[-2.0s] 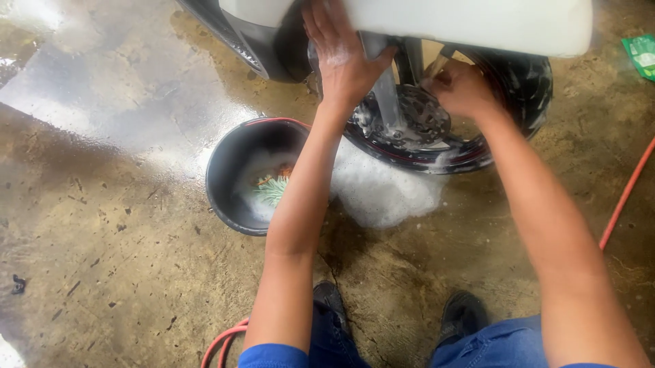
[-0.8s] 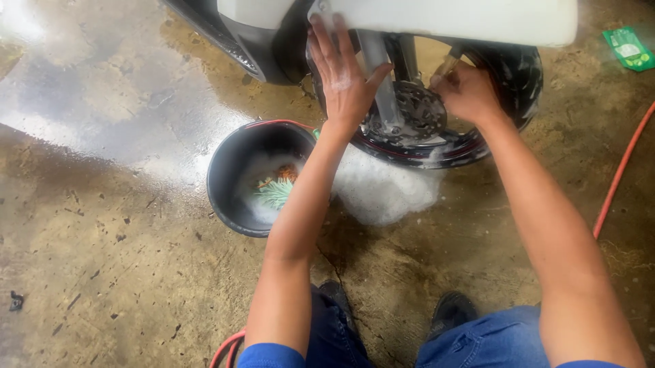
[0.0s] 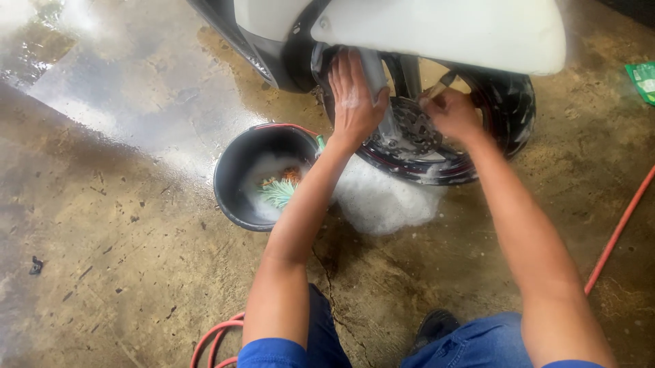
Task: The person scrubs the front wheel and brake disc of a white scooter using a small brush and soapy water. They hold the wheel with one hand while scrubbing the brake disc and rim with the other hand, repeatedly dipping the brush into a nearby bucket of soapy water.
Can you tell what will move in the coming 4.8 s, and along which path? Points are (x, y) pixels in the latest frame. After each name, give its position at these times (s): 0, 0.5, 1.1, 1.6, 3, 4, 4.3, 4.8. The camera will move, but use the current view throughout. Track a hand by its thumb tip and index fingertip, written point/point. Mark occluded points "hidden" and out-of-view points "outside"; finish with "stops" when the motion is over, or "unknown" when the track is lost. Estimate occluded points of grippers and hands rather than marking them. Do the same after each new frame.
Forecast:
small wooden-handled brush with black tip: (435, 91) (436, 83) (434, 79) (443, 86) (436, 83) (419, 79) (423, 69) (412, 77)
left hand: (386, 89)/(353, 53) (394, 95)/(381, 50) (389, 112)/(382, 54) stops
right hand: (423, 102)/(421, 101) (434, 99)/(433, 100) (422, 94)/(425, 95) (434, 100)/(439, 99) (425, 96)/(425, 94) (413, 88)/(417, 96) (415, 77)/(415, 77) (401, 83)/(404, 82)

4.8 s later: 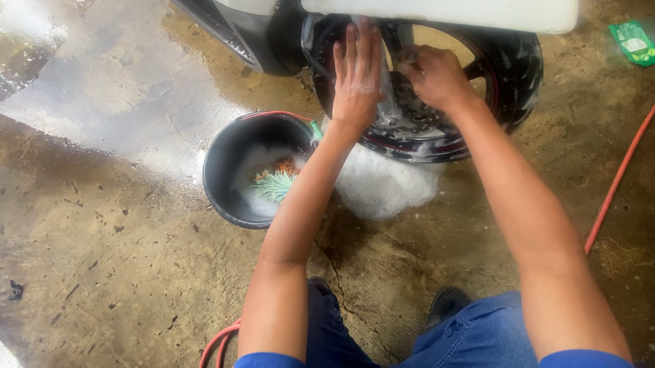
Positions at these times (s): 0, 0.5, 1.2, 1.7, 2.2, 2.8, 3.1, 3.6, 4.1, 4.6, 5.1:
small wooden-handled brush with black tip: (411, 57) (411, 55) (434, 60) (432, 58) (429, 57) (430, 59) (428, 54) (435, 58) (446, 60) (459, 75) (466, 85)
left hand: (383, 94)/(373, 31) (384, 93)/(374, 33) (383, 94)/(373, 32) (384, 95)/(373, 34) (383, 93)/(374, 33) (383, 94)/(374, 34) (384, 93)/(374, 35) (384, 94)/(374, 33) (365, 76)/(376, 30) (368, 74)/(378, 32) (373, 74)/(380, 35)
right hand: (400, 64)/(401, 63) (404, 65)/(411, 80) (422, 72)/(420, 68) (421, 71)/(416, 65) (417, 68)/(413, 63) (420, 73)/(421, 72) (422, 63)/(416, 59) (422, 72)/(418, 66) (431, 67)/(430, 68) (443, 78)/(441, 81) (451, 90)/(450, 91)

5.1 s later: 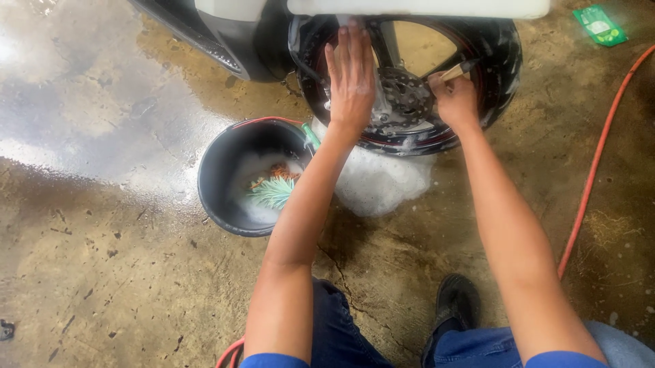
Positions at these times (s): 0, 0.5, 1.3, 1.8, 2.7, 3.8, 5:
small wooden-handled brush with black tip: (448, 75) (450, 78) (434, 94) (437, 85) (452, 80) (435, 91) (442, 83)
left hand: (358, 71)/(362, 32) (360, 71)/(376, 36) (371, 75)/(367, 66) (365, 79)/(367, 63) (362, 85)/(366, 70) (356, 84)/(360, 75) (358, 83)/(359, 74)
right hand: (434, 80)/(433, 81) (438, 75)/(444, 71) (427, 85)/(428, 81) (427, 84)/(434, 71) (436, 75)/(436, 71) (423, 89)/(428, 76) (423, 79)/(426, 73)

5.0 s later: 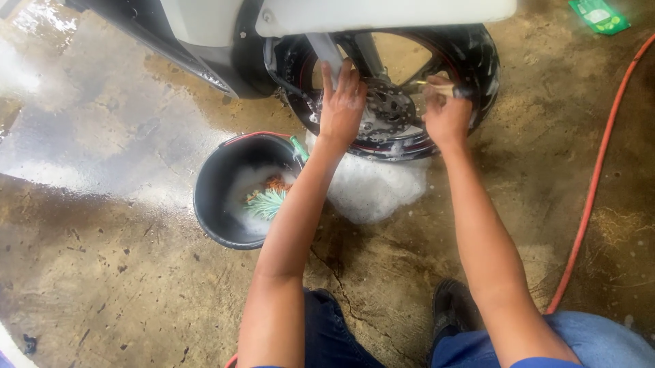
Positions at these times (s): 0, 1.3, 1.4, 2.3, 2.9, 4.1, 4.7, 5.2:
small wooden-handled brush with black tip: (442, 89) (425, 86) (423, 84) (422, 80) (424, 74) (437, 80) (434, 87) (431, 89)
right hand: (423, 87)/(425, 80) (410, 93)/(408, 93) (410, 93)/(410, 96) (407, 90)/(403, 87) (409, 79)/(410, 82) (419, 79)/(421, 80) (420, 88)/(423, 77) (416, 91)/(420, 80)

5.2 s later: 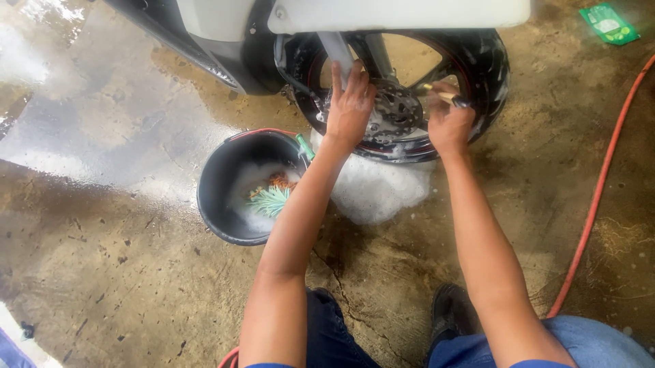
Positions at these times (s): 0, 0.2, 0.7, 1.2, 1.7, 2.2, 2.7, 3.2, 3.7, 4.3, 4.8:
small wooden-handled brush with black tip: (441, 94) (453, 89) (458, 94) (438, 96) (444, 94) (458, 89) (448, 98) (438, 95) (448, 93) (462, 91) (445, 83)
right hand: (427, 96)/(431, 85) (440, 86)/(440, 80) (449, 84)/(456, 73) (427, 92)/(434, 79) (432, 89)/(431, 78) (448, 80)/(460, 71) (443, 82)/(445, 72) (422, 96)/(427, 85) (434, 95)/(431, 86) (449, 80)/(454, 71) (422, 90)/(419, 80)

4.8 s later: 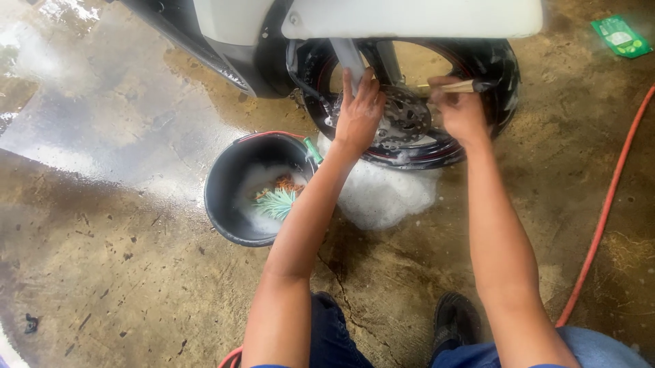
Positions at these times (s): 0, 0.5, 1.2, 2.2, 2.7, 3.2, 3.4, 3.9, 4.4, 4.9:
small wooden-handled brush with black tip: (453, 88) (441, 84) (434, 82) (449, 102) (454, 92) (429, 75) (431, 78) (427, 79) (430, 81) (435, 79)
right hand: (430, 95)/(427, 84) (418, 93)/(415, 91) (416, 94)/(413, 86) (428, 106)/(426, 103) (439, 98)/(437, 97) (418, 92)/(424, 98) (412, 86)/(410, 84) (414, 88)/(414, 89) (416, 91)/(418, 93) (421, 90)/(425, 98)

